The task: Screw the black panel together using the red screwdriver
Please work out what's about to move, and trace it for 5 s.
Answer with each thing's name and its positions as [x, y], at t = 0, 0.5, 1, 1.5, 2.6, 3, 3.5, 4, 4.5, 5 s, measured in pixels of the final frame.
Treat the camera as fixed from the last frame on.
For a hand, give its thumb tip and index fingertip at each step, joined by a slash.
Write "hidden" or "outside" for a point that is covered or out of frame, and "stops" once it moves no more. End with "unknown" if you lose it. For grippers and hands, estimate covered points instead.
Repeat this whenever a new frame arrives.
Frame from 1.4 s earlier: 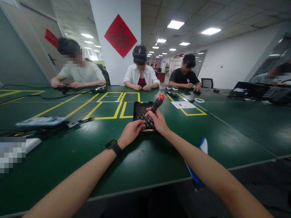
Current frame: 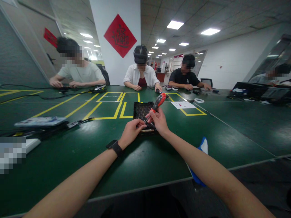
red and black screwdriver: [155, 108] [154, 107] [155, 108] [155, 108] [160, 110] [164, 110] [159, 110] [164, 110] stops
left hand: [146, 126]/[145, 125] [145, 125]/[146, 125] [146, 127]/[145, 125] [144, 124]/[145, 125] [139, 120]/[142, 122] [140, 122]/[142, 123] [141, 122]/[142, 124] [140, 124]/[142, 122] [145, 126]/[145, 122] [144, 125]/[145, 123]
right hand: [151, 111]/[152, 111] [152, 111]/[151, 108] [150, 112]/[153, 110] [150, 113]/[153, 108] [156, 110]/[157, 111] [161, 108]/[161, 110] [155, 111]/[155, 112] [161, 108]/[160, 110] [163, 108]/[162, 110] [164, 108]/[163, 110]

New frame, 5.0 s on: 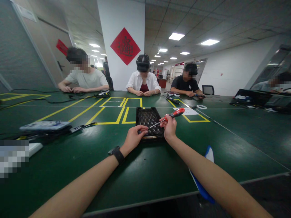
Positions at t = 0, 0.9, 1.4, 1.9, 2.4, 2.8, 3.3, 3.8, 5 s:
left hand: [147, 132]/[148, 129] [147, 132]/[148, 130] [148, 133]/[150, 128] [148, 130]/[152, 132] [149, 131]/[153, 134] [149, 131]/[152, 134] [148, 132]/[151, 133] [145, 129]/[147, 131] [150, 133]/[151, 135]
right hand: [168, 115]/[167, 117] [165, 115]/[165, 116] [168, 114]/[168, 116] [167, 115]/[167, 117] [168, 115]/[167, 117] [173, 116]/[172, 119] [170, 117]/[169, 120] [167, 118]/[166, 120] [167, 113]/[165, 117]

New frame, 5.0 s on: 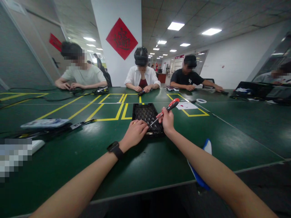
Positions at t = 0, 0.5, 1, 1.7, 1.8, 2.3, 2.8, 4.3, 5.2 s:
red and black screwdriver: [166, 110] [166, 110] [162, 107] [162, 107] [163, 108] [160, 107] stops
left hand: [149, 127]/[150, 129] [149, 126]/[148, 128] [152, 126]/[151, 126] [150, 125]/[151, 125] [151, 123]/[150, 123] [150, 126]/[150, 126] stops
right hand: [165, 107]/[163, 111] [164, 108]/[163, 112] [159, 109]/[158, 109] [160, 110]/[155, 109] [160, 110]/[157, 108] [158, 111]/[154, 109] stops

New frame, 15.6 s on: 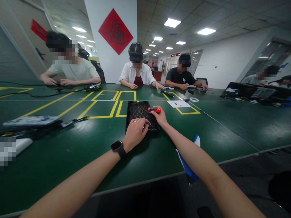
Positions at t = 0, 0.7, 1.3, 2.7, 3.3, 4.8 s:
red and black screwdriver: [153, 110] [154, 111] [160, 108] [149, 112] [158, 108] [159, 108]
left hand: [148, 126]/[149, 124] [136, 119]/[136, 118] [135, 118]/[138, 118] [136, 119]/[139, 121] [144, 120]/[145, 127] [145, 124]/[145, 124]
right hand: [152, 111]/[154, 108] [160, 107]/[160, 113] [162, 104]/[161, 107] [144, 117]/[144, 113] [154, 108]/[154, 109] [155, 108]/[154, 109]

